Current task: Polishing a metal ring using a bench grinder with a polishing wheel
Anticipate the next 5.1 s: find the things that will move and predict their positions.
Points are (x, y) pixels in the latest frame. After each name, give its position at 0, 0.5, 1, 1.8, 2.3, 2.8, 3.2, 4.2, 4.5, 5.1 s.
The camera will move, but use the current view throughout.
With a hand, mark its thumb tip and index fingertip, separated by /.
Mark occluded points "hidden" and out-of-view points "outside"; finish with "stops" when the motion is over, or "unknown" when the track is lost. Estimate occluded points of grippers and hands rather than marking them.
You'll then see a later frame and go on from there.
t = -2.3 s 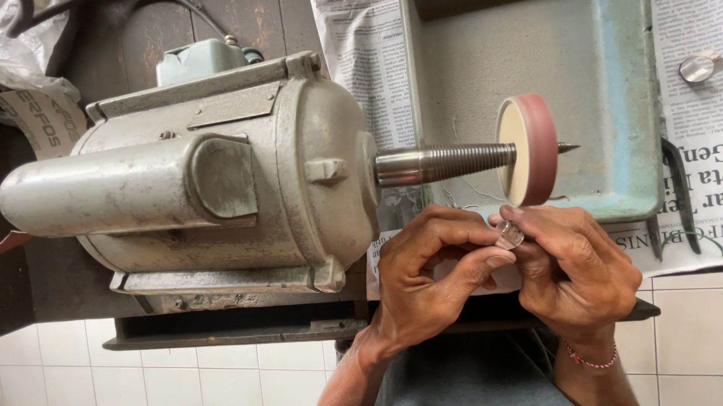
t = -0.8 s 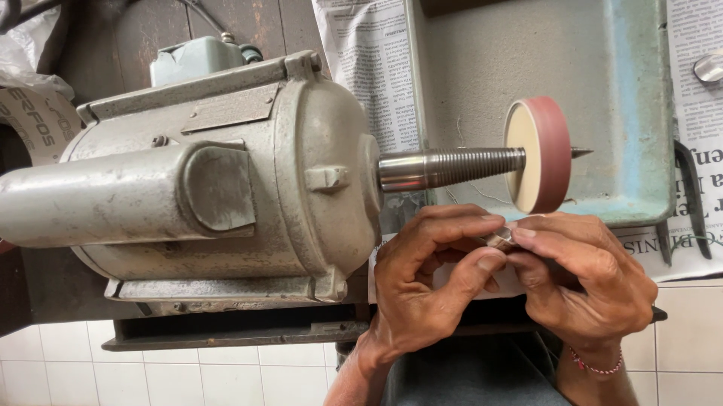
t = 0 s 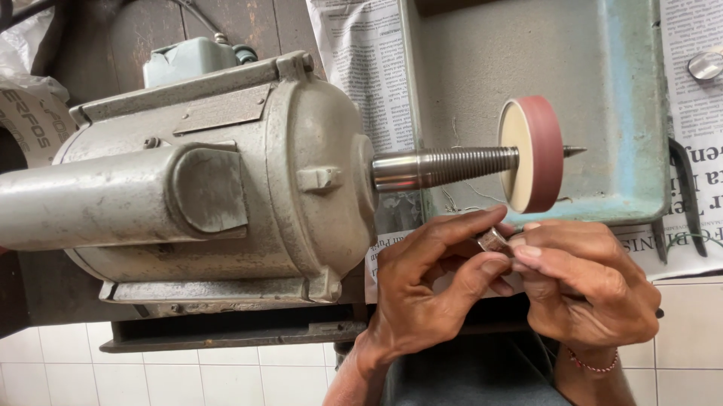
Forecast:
silver metal ring: (494, 241) (481, 238) (494, 240) (503, 245) (501, 249) (498, 240) (503, 235) (513, 213) (514, 212) (526, 227)
left hand: (499, 261)/(496, 212) (478, 252)/(490, 215) (478, 244)/(499, 222) (486, 245)/(504, 230) (484, 243)/(497, 239) (483, 253)/(494, 218) (502, 257)/(504, 215) (518, 229)/(510, 197) (520, 228)/(512, 201) (529, 258)/(514, 218)
right hand: (534, 266)/(534, 252) (527, 259)/(536, 251) (516, 256)/(520, 234) (508, 264)/(519, 247) (510, 264)/(516, 250) (517, 250)/(516, 245) (526, 253)/(522, 237) (549, 219)/(535, 220) (550, 214)/(537, 211) (556, 236)/(547, 229)

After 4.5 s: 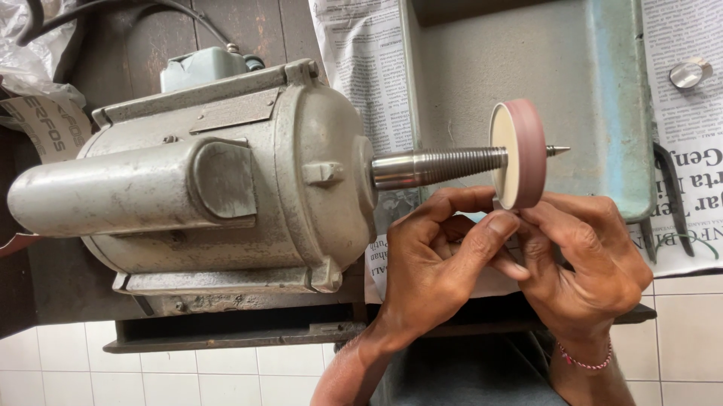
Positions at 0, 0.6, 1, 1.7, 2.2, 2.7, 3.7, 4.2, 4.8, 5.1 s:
silver metal ring: (504, 208) (515, 222) (506, 222) (506, 218) (502, 212) (500, 208) (495, 202) (497, 211) (506, 214) (510, 215)
left hand: (509, 222)/(502, 197) (518, 250)/(504, 214) (501, 238)/(501, 214) (498, 230)/(503, 203) (495, 220)/(501, 194) (492, 219)/(496, 196) (488, 211)/(494, 192) (492, 223)/(487, 196) (502, 227)/(497, 198) (505, 222)/(504, 199)
right hand: (538, 210)/(526, 207) (543, 229)/(535, 223) (531, 235)/(522, 227) (527, 235)/(524, 217) (524, 217)/(520, 212) (528, 209)/(524, 209) (519, 198)/(520, 214) (516, 219)/(518, 211) (536, 214)/(528, 212) (533, 203)/(529, 212)

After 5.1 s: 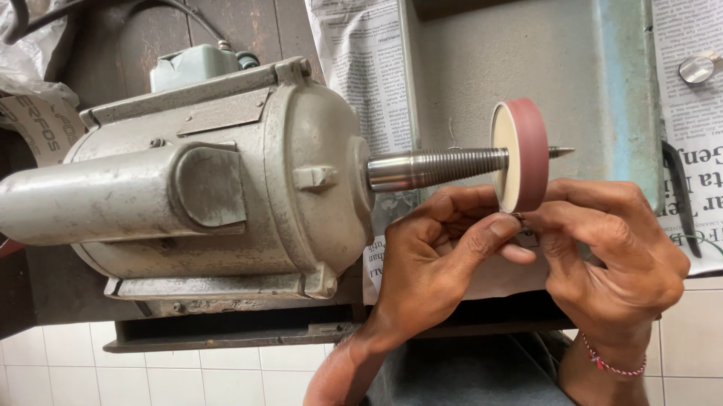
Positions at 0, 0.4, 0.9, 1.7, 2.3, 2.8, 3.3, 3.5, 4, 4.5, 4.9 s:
silver metal ring: (514, 217) (504, 211) (500, 211) (512, 217) (505, 213) (498, 208) (513, 219) (509, 216) (512, 216) (511, 219) (510, 221)
left hand: (509, 224)/(508, 200) (505, 220)/(503, 194) (508, 225)/(497, 195) (509, 226)/(496, 203) (503, 219)/(500, 193) (505, 224)/(488, 195) (512, 237)/(499, 211) (510, 231)/(503, 211) (515, 221)/(511, 211) (514, 221)/(507, 203) (519, 242)/(499, 217)

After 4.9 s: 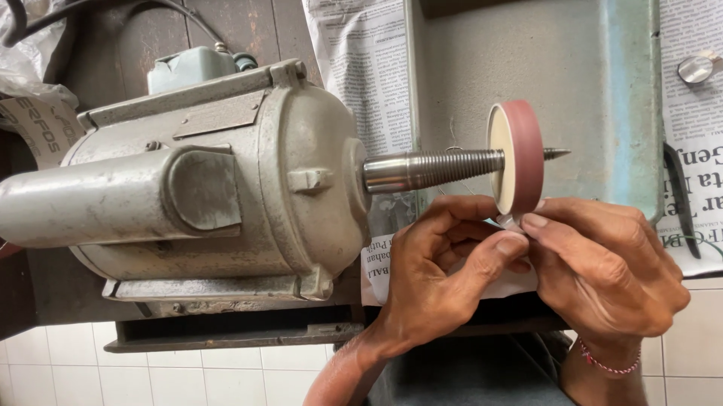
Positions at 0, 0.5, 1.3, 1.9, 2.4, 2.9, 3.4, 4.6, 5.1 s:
silver metal ring: (509, 222) (501, 213) hidden hidden hidden hidden (534, 239) (530, 250) (537, 249)
left hand: (519, 244)/(499, 217) (511, 228)/(499, 205) (508, 213)/(502, 195) (515, 226)/(511, 202) (510, 221)/(508, 197) (507, 212)/(510, 193) (533, 263)/(530, 222) (532, 266)/(527, 260) (535, 269)/(535, 251)
right hand: (539, 216)/(536, 226) (540, 210)/(538, 218) (535, 196)/(529, 197) (536, 205)/(535, 211) (530, 208)/(534, 207) (531, 199)/(534, 196) (566, 249)/(559, 239) (544, 249)/(543, 237) (553, 248)/(544, 227)

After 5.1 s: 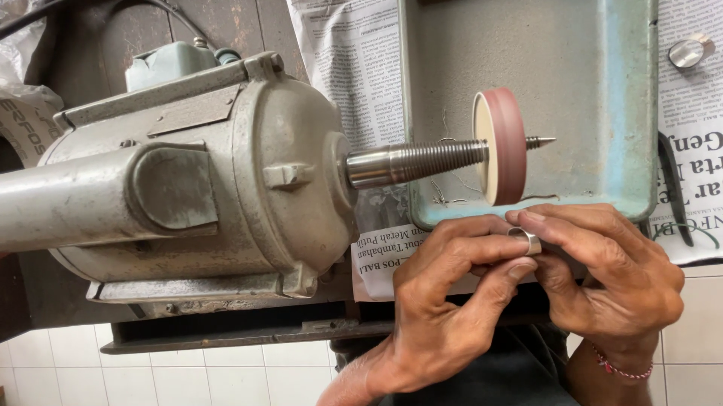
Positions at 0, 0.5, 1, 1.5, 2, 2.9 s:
silver metal ring: (525, 241) (523, 243) (511, 230) (506, 225) (505, 212) hidden
left hand: (523, 261)/(522, 243) (521, 264)/(517, 244) (504, 245)/(497, 230) (498, 241)/(494, 216) (494, 218)/(497, 190) (489, 207)/(494, 185)
right hand: (542, 240)/(533, 218) (540, 247)/(529, 219) (538, 246)/(532, 236) (533, 239)/(533, 225) (523, 213)/(530, 213) (513, 202)/(523, 195)

